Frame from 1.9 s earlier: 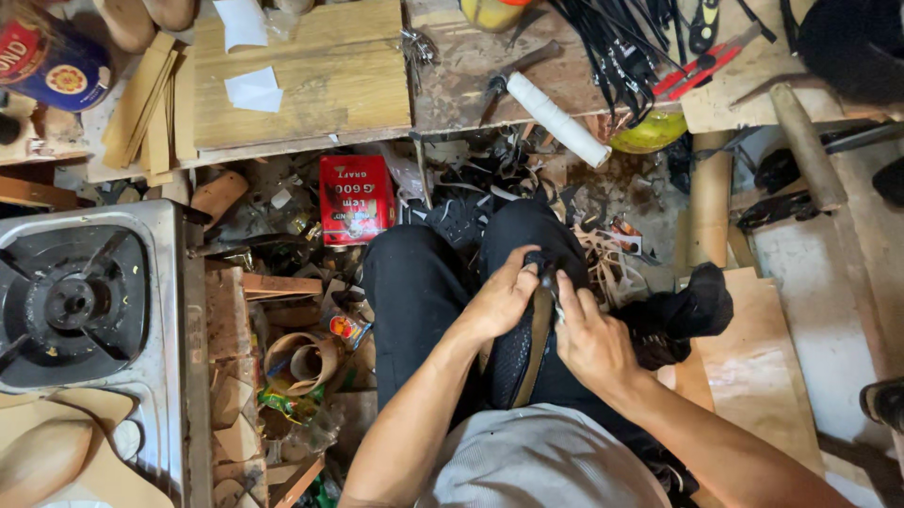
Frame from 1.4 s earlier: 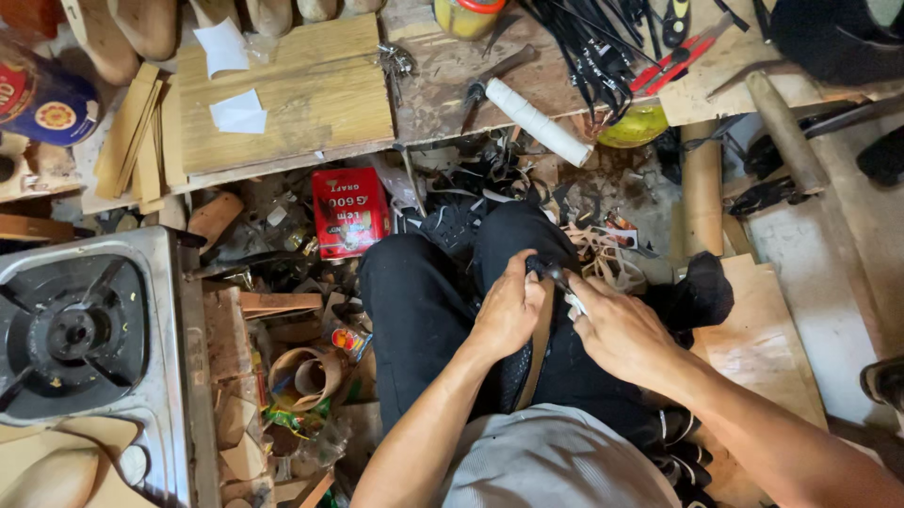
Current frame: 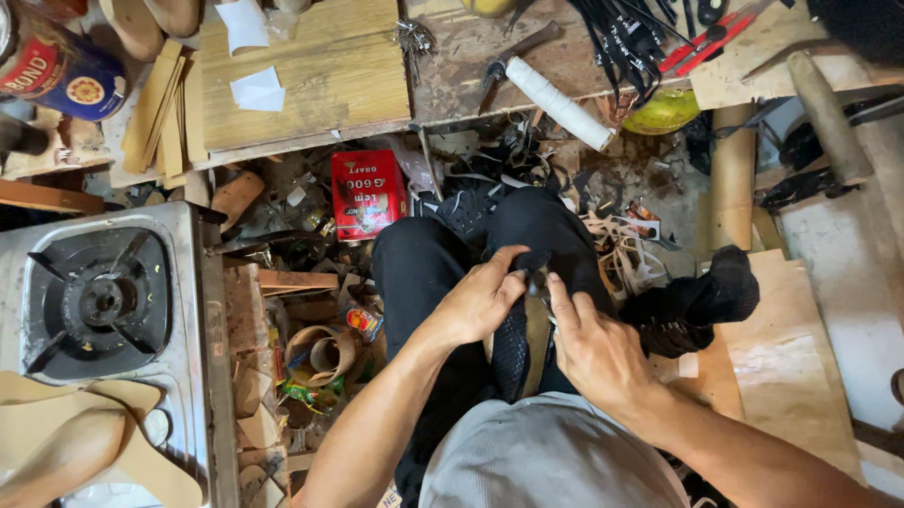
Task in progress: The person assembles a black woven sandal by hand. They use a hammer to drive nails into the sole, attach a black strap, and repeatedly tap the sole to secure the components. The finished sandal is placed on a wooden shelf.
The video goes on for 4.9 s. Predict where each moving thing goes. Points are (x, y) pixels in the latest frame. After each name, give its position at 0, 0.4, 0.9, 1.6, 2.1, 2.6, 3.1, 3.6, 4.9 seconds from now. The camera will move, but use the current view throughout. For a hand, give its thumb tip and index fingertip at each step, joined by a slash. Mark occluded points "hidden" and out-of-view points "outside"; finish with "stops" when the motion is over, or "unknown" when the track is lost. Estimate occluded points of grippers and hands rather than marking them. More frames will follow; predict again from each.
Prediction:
black woven sandal on a wooden last: (520, 343) (519, 330) (515, 322) (498, 301) (497, 306) (501, 305) (495, 310) (506, 321) (508, 349)
pincers with white-wrapped handles: (548, 302) (553, 339) (572, 363) (572, 363) (572, 363) (572, 363) (572, 363) (572, 363) (583, 328)
hammer with white-wrapped handle: (547, 96) (547, 96) (547, 96) (520, 250) (535, 243) (656, 296) (534, 283) (532, 94) (537, 111)
left hand: (520, 274)/(526, 246) (491, 283)/(499, 255) (493, 246)/(502, 240) (448, 213)/(495, 219) (437, 223)/(492, 219) (442, 221)/(499, 224) (429, 223)/(493, 221) (512, 262)/(483, 244) (513, 326)/(499, 289)
right hand: (558, 329)/(554, 275) (567, 362)/(555, 310) (536, 156)/(550, 112) (512, 267)/(516, 242) (517, 274)/(519, 247) (555, 292)/(548, 273) (532, 314)/(527, 283) (539, 131)/(527, 79) (577, 382)/(555, 336)

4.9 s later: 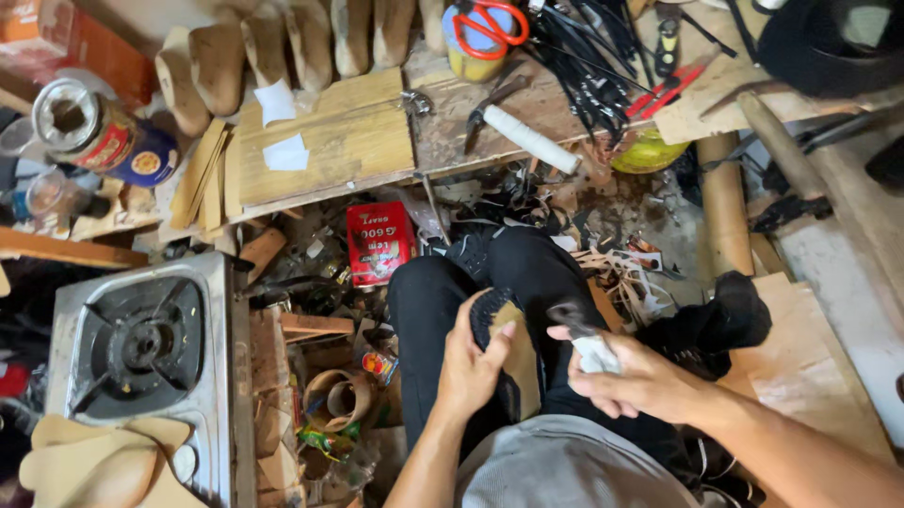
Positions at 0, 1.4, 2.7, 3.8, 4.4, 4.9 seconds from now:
black woven sandal on a wooden last: (508, 350) (469, 335) (484, 368) (492, 384) (488, 396) (485, 396)
pincers with white-wrapped handles: (588, 343) (522, 292) (543, 344) (552, 362) (536, 375) (524, 372)
left hand: (511, 327)/(497, 295) (479, 324)/(450, 278) (488, 373)/(472, 337) (498, 397)/(477, 354) (472, 394)/(461, 358) (470, 409)/(462, 363)
right hand: (578, 380)/(554, 340) (540, 322)/(499, 281) (569, 377)/(519, 344) (566, 409)/(520, 369) (524, 416)/(510, 385) (527, 414)/(499, 373)

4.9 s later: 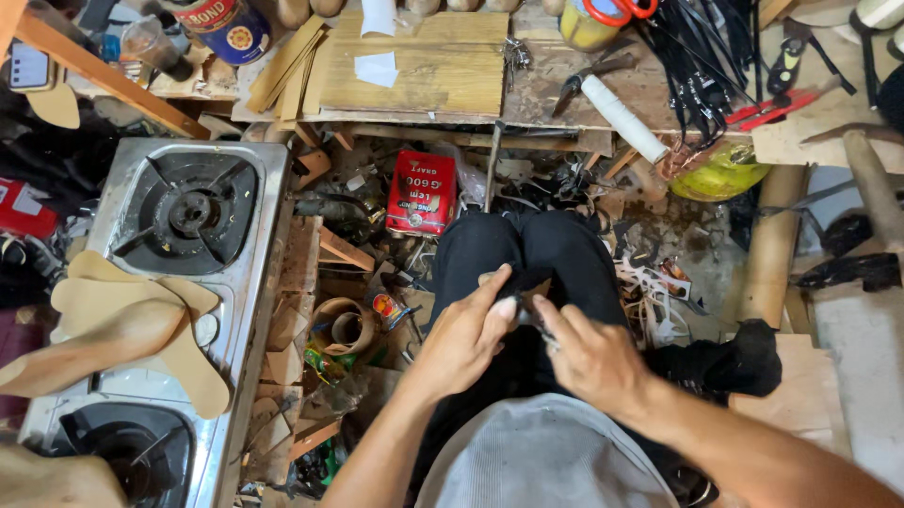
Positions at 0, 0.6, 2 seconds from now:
pincers with white-wrapped handles: (541, 323) (567, 353) (563, 358)
left hand: (501, 316)/(501, 277) (520, 333)/(513, 285) (512, 346)/(508, 301)
right hand: (551, 340)/(537, 293) (580, 367)/(570, 363) (563, 370)/(571, 377)

